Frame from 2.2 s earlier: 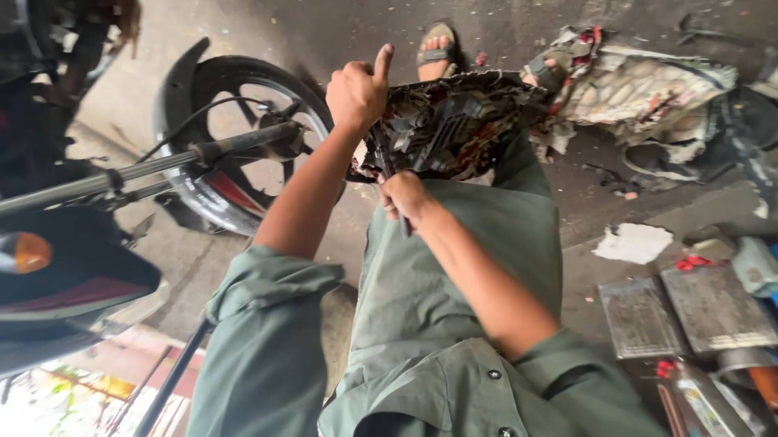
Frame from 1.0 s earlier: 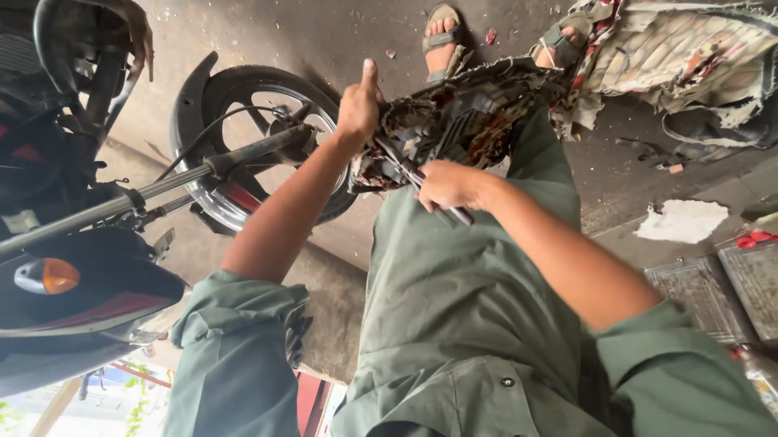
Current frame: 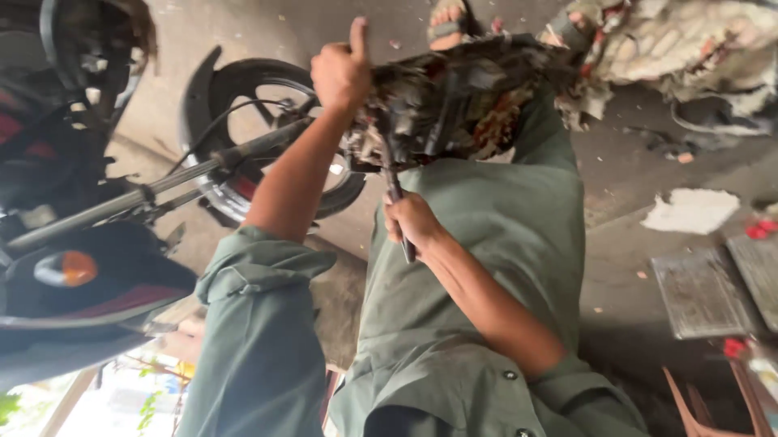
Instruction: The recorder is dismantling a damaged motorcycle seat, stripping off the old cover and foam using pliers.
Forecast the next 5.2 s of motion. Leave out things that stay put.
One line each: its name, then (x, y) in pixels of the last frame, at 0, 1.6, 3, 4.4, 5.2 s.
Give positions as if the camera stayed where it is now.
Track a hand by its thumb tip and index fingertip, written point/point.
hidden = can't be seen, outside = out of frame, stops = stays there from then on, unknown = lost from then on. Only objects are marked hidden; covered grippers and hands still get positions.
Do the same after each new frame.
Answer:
black motorcycle seat with tattered cover: (452, 103) (427, 100) (475, 97) (513, 125) (584, 124)
metal pliers: (394, 188) (589, 256) (458, 147) (531, 375) (627, 367)
torn strip of seat edging: hidden hidden hidden (498, 296) (567, 283)
left hand: (365, 20)/(359, 59) outside/(318, 38) (399, 24)/(391, 65) (466, 103)/(439, 107) (559, 129)/(506, 158)
right hand: (390, 215)/(395, 208) (582, 284)/(582, 262) (449, 158)/(453, 145) outside/(569, 413) (647, 399)/(612, 401)

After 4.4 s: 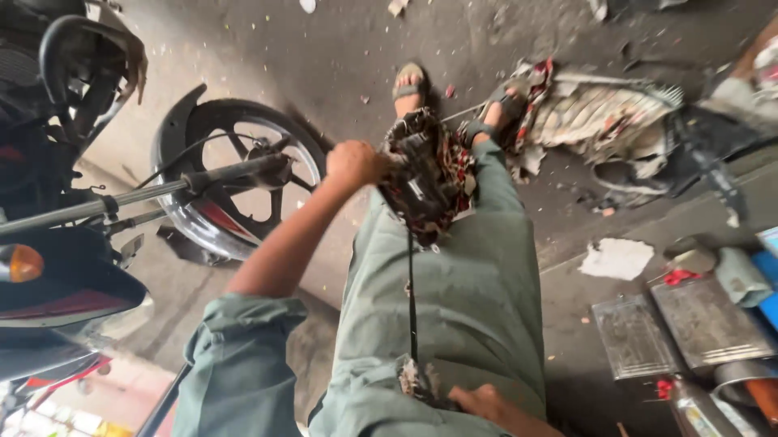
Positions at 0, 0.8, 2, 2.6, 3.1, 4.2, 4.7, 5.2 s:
black motorcycle seat with tattered cover: (425, 176) (457, 181) (222, 4) outside outside outside stops
metal pliers: (440, 395) (503, 382) (438, 211) (169, 73) (213, 87) (406, 226) (212, 82) (175, 62)
torn strip of seat edging: (412, 322) (465, 315) hidden hidden (450, 89) stops
left hand: (385, 157)/(365, 158) (434, 185)/(403, 204) outside outside outside outside unknown
right hand: outside/(467, 429) (514, 409)/(492, 413) (426, 242)/(420, 211) (206, 89)/(208, 69) (226, 117)/(237, 111) (361, 248)/(366, 217) (219, 110)/(214, 103) (151, 74)/(170, 86)

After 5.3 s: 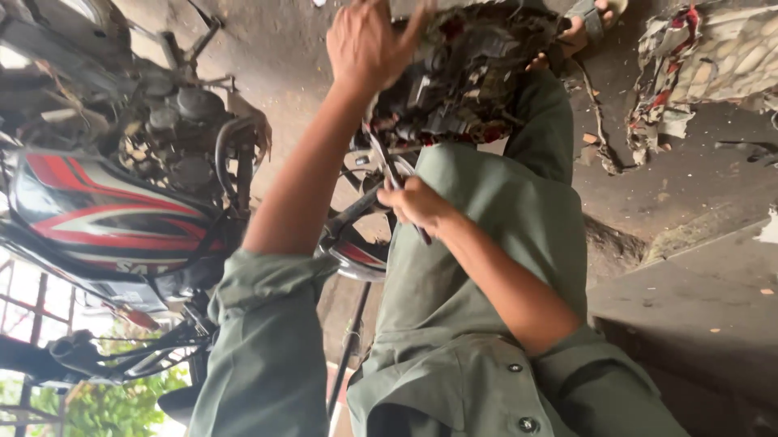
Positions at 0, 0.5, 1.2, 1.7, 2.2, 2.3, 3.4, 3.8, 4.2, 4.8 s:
black motorcycle seat with tattered cover: (462, 75) (488, 72) (438, 45) (442, 72) (423, 82) (423, 83) (423, 97) (413, 96) (400, 90) (417, 97)
metal pliers: (393, 180) (403, 200) (496, 277) (452, 195) (386, 197) (388, 196) (373, 233) (402, 269) (476, 263) (568, 327)
left hand: (413, 5)/(378, 22) (407, 0)/(375, 36) (343, 6)/(318, 25) (346, 5)/(329, 25) (313, 70)/(311, 99) (313, 71)/(311, 98) (322, 90)/(322, 113) (297, 81)/(291, 98) (275, 77)/(284, 102) (342, 77)/(336, 102)
right hand: (379, 196)/(391, 199) (393, 226)/(401, 220) (492, 318)/(499, 308) (458, 227)/(449, 198) (402, 225)/(400, 203) (408, 227)/(406, 198) (379, 257)/(366, 239) (409, 271)/(398, 255) (483, 283)/(476, 271) (527, 353)/(527, 341)

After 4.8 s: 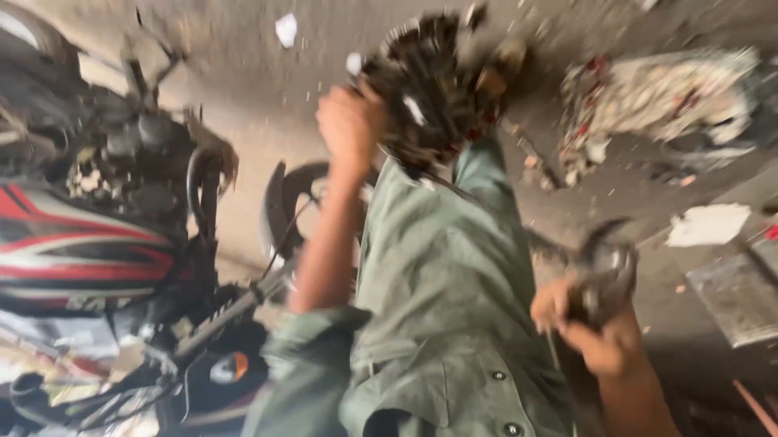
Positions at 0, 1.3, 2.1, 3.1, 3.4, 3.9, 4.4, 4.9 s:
black motorcycle seat with tattered cover: (428, 100) (477, 92) (559, 42) (451, 46) (462, 48) (462, 62) (469, 129) (536, 79)
metal pliers: (596, 291) (561, 275) (622, 242) (591, 38) (579, 79) (591, 79) (583, 154) (678, 142)
left hand: (360, 77)/(350, 103) (424, 106)/(408, 117) outside/(467, 4) outside/(361, 15) (361, 16)/(358, 28) (352, 70)/(342, 89) (343, 134)/(344, 143) (461, 105)/(437, 122)
right hand: (557, 326)/(558, 310) (567, 305)/(561, 295) (642, 275)/(622, 258) (606, 60)/(611, 49) (581, 96)/(586, 104) (583, 100)/(591, 112) (595, 156)/(595, 176) (690, 164)/(687, 165)

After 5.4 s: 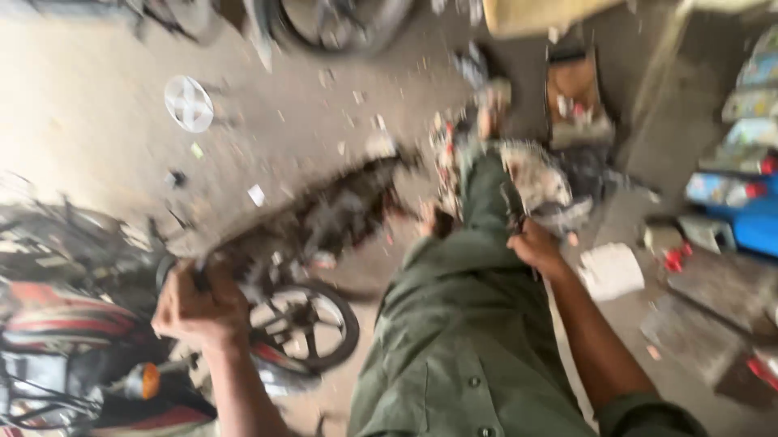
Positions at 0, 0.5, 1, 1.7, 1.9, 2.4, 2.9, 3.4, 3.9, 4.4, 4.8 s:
black motorcycle seat with tattered cover: (310, 225) (355, 310) (355, 302) (347, 95) (331, 125) (325, 161) (303, 163) (207, 236) (176, 253) (176, 249) (183, 251)
metal pliers: (517, 221) (471, 202) (504, 170) (363, 150) (344, 174) (340, 193) (298, 207) (320, 261) (235, 251) (223, 243) (222, 249)
left hand: (205, 260)/(203, 268) (276, 415)/(250, 388) outside (227, 286)/(230, 273) (258, 182)/(257, 176) (293, 148)/(295, 162) (283, 169)/(284, 171) (185, 235)/(179, 230) (152, 257)/(151, 256) (155, 251)/(159, 255) (127, 236)/(153, 245)
right hand: (508, 239)/(507, 229) (460, 202)/(481, 204) (484, 176)/(482, 179) (363, 152)/(364, 139) (343, 179)/(344, 160) (337, 201)/(342, 197) (296, 211)/(304, 194) (323, 275)/(322, 271) (250, 276)/(238, 258) (231, 261)/(239, 251) (233, 269)/(237, 268)

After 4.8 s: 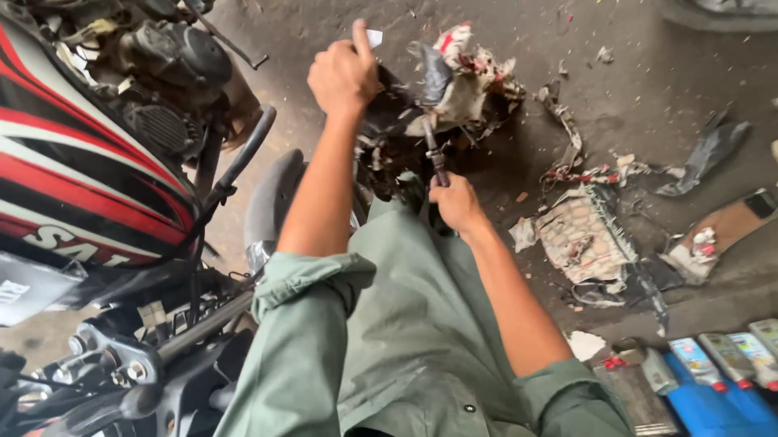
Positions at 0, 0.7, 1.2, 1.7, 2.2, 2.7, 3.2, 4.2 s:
black motorcycle seat with tattered cover: (399, 115) (381, 134) (411, 149) (384, 144) (373, 150) (361, 142) (372, 156) (367, 162)
metal pliers: (435, 155) (484, 215) (512, 250) (445, 114) (423, 151) (549, 250) (421, 166) (437, 188)
left hand: (360, 21)/(356, 57) (337, 21)/(324, 57) (361, 59)/(361, 81) (347, 70)/(355, 99) (323, 75)/(331, 100) (316, 71)/(317, 92) (333, 97)/(341, 123) (328, 101)/(338, 127)
right hand: (430, 193)/(433, 194) (590, 403)/(594, 408) (524, 284)/(538, 244) (462, 120)/(446, 86) (457, 175)/(452, 148) (554, 279)/(557, 248) (454, 191)/(432, 183) (449, 211)/(437, 200)

